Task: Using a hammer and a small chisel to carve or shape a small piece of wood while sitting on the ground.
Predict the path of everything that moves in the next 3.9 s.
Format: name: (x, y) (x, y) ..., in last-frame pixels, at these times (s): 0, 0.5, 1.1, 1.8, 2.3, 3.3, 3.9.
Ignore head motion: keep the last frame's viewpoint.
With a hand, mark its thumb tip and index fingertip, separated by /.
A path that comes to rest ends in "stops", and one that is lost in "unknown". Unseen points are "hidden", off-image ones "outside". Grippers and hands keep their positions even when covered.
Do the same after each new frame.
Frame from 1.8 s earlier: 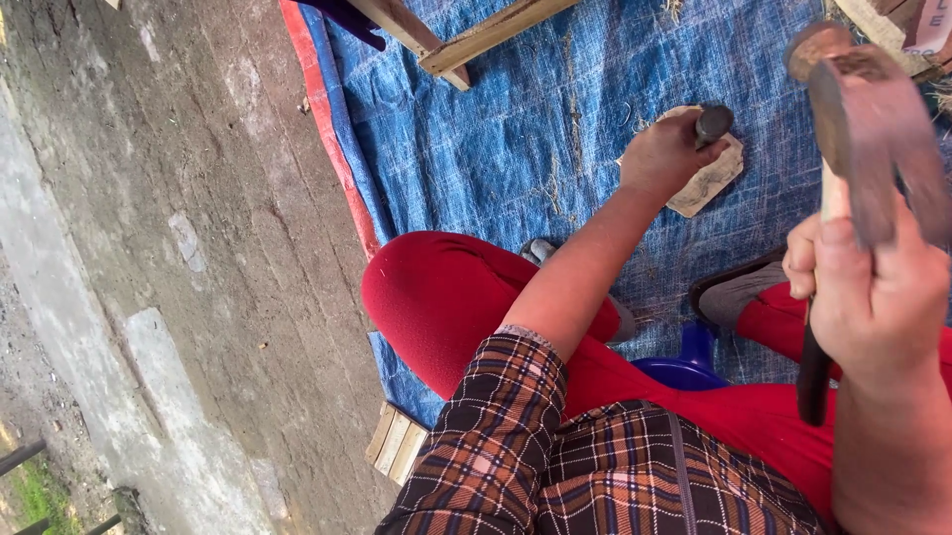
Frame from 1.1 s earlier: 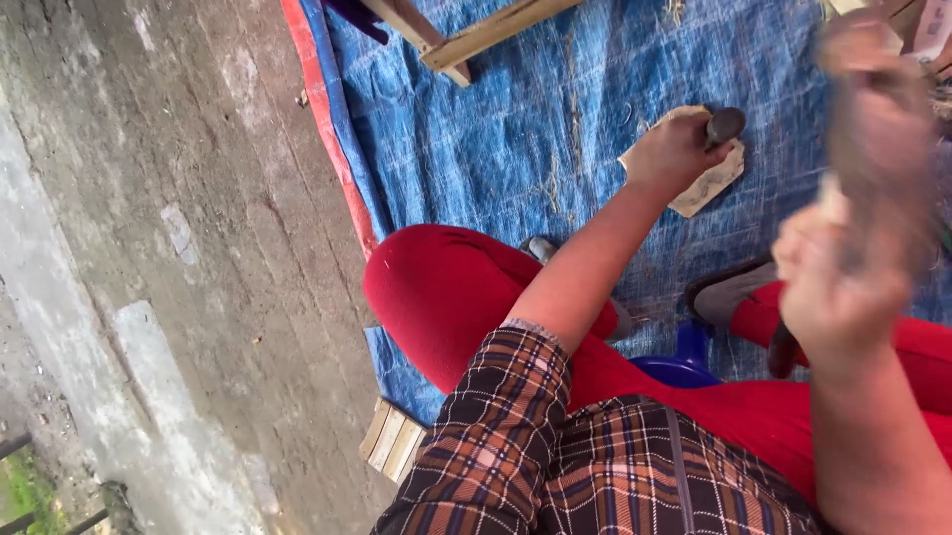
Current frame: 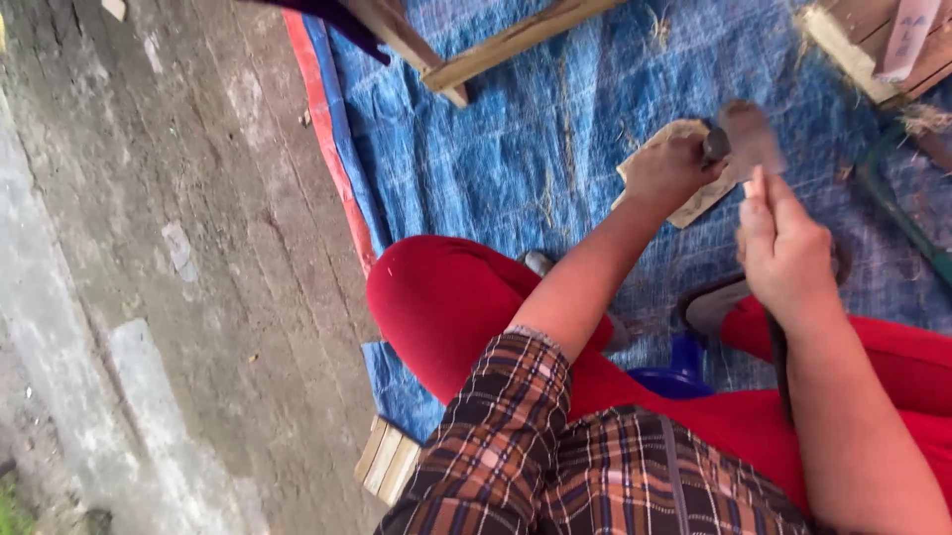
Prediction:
claw hammer: (760, 205) (866, 231) (750, 216) (796, 285) (822, 290) (837, 266) (848, 285)
small chisel with dark handle: (707, 152) (701, 150) (629, 219) (661, 159) (675, 174) (694, 184) (701, 187)
small flat carved wood piece: (680, 172) (680, 172) (680, 172) (678, 204) (660, 199) stops
left hand: (716, 173)/(700, 166) (716, 163)/(710, 145) (639, 202)/(620, 219) (678, 155)/(654, 165) (697, 179)/(686, 165) (702, 200)/(710, 171) (707, 198)/(713, 177)
right hand: (754, 216)/(752, 180) (884, 195)/(866, 161) (746, 170)/(737, 158) (808, 236)/(800, 230) (837, 245)/(835, 232) (842, 280)/(804, 274) (859, 288)/(823, 303)

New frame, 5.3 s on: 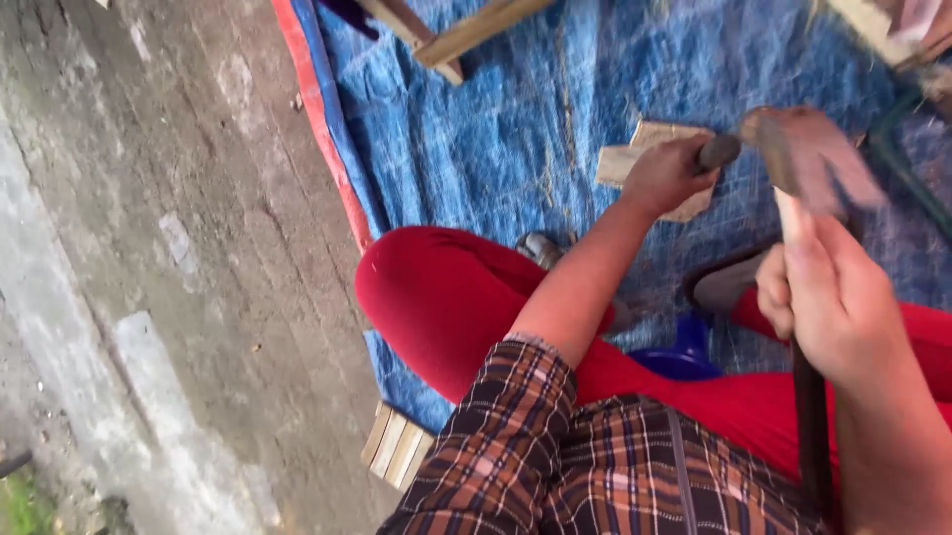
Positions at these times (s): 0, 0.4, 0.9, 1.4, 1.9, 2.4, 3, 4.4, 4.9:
claw hammer: (800, 260) (761, 271) (779, 264) (759, 266) (765, 259) (765, 270) (734, 283) (732, 278) (832, 243)
small chisel with dark handle: (702, 160) (696, 173) (701, 160) (693, 166) (692, 159) (678, 131) (672, 131) (692, 144) (694, 148)
left hand: (711, 179)/(714, 151) (710, 178)/(714, 151) (710, 172)/(716, 148) (708, 176)/(711, 153) (700, 177)/(703, 154) (693, 138)/(682, 106) (681, 135)/(679, 109) (703, 153)/(694, 123) (704, 166)/(712, 133)
right hand: (804, 232)/(766, 210) (759, 232)/(733, 217) (775, 215)/(749, 209) (757, 229)/(736, 235) (759, 224)/(738, 224) (755, 205)/(737, 222) (722, 212)/(706, 233) (718, 214)/(706, 231) (853, 185)/(819, 158)

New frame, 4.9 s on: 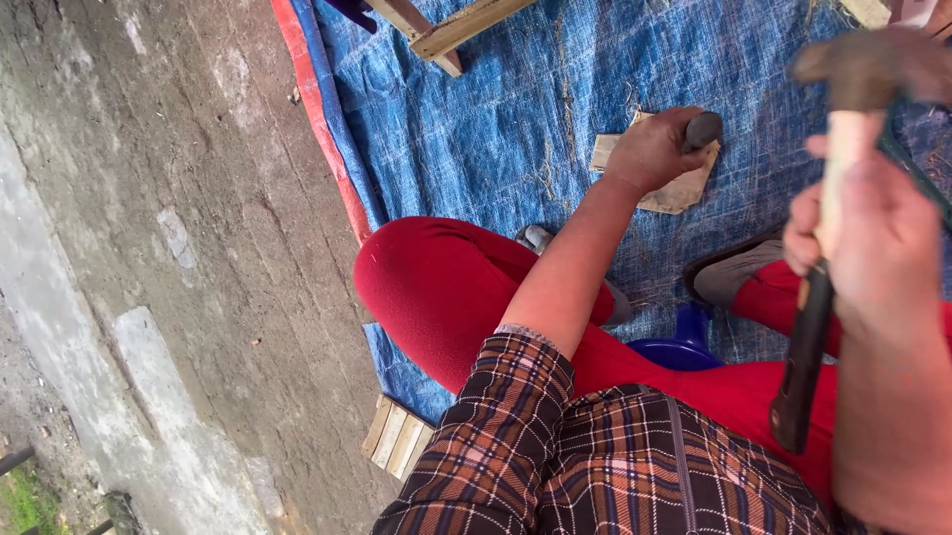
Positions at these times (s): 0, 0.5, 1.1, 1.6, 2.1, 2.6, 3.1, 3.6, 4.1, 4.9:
claw hammer: (830, 230) (776, 226) (806, 233) (794, 225) (782, 225) (775, 236) (758, 243) (747, 262) (799, 235) (727, 240)
small chisel with dark handle: (692, 140) (699, 129) (688, 154) (696, 137) (695, 138) (696, 134) (689, 156) (679, 166) (673, 140) (671, 151)
left hand: (702, 157)/(710, 123) (700, 160)/(705, 133) (695, 165)/(702, 133) (696, 168)/(696, 146) (688, 169)/(692, 143) (691, 165)/(695, 137) (689, 166)/(693, 140) (688, 170)/(694, 141) (676, 163)/(681, 125) (667, 179)/(679, 150)
right hand: (850, 171)/(815, 145) (764, 196)/(739, 182) (815, 205)/(776, 184) (787, 204)/(752, 191) (777, 202)/(742, 200) (767, 197)/(733, 204) (754, 186)/(727, 197) (744, 196)/(715, 211) (804, 192)/(761, 201) (719, 194)/(691, 219)

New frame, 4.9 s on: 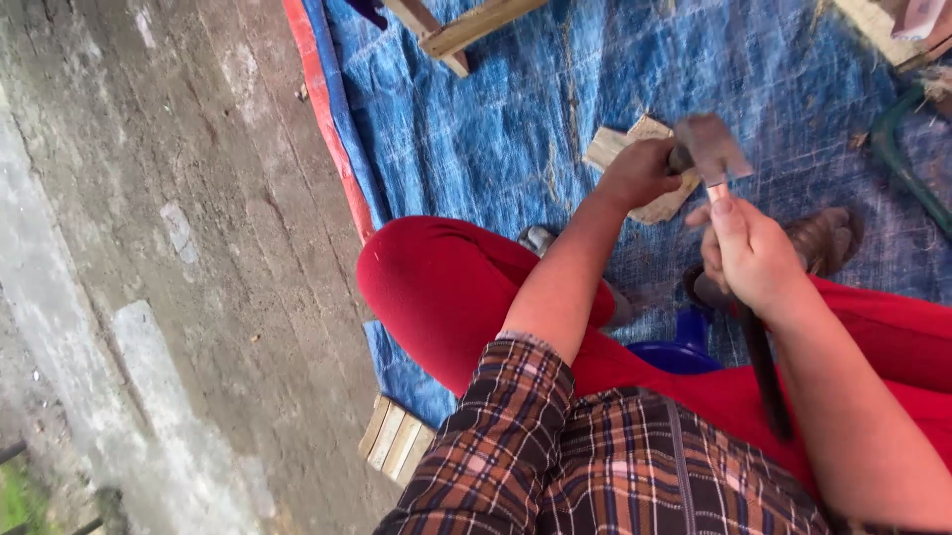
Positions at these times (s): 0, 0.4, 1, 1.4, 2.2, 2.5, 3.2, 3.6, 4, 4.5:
claw hammer: (732, 250) (770, 238) (775, 256) (769, 257) (736, 248) (799, 220) (790, 258) (784, 257) (825, 223) (758, 234)
small chisel with dark handle: (675, 160) (678, 165) (681, 152) (677, 155) (671, 163) (672, 160) (660, 139) (664, 147) (665, 154) (665, 157)
left hand: (670, 188)/(683, 160) (671, 186)/(693, 152) (683, 172)/(696, 131) (675, 178)/(691, 138) (670, 187)/(687, 155) (666, 186)/(684, 153) (671, 158)/(667, 140) (673, 167)/(672, 142) stops
right hand: (726, 204)/(696, 228) (756, 220)/(722, 229) (772, 204)/(729, 227) (766, 207)/(725, 229) (729, 203)/(696, 222) (805, 246)/(739, 219) (796, 200)/(753, 220) (787, 197)/(746, 222) (829, 206)/(771, 203) (748, 210)/(706, 223)

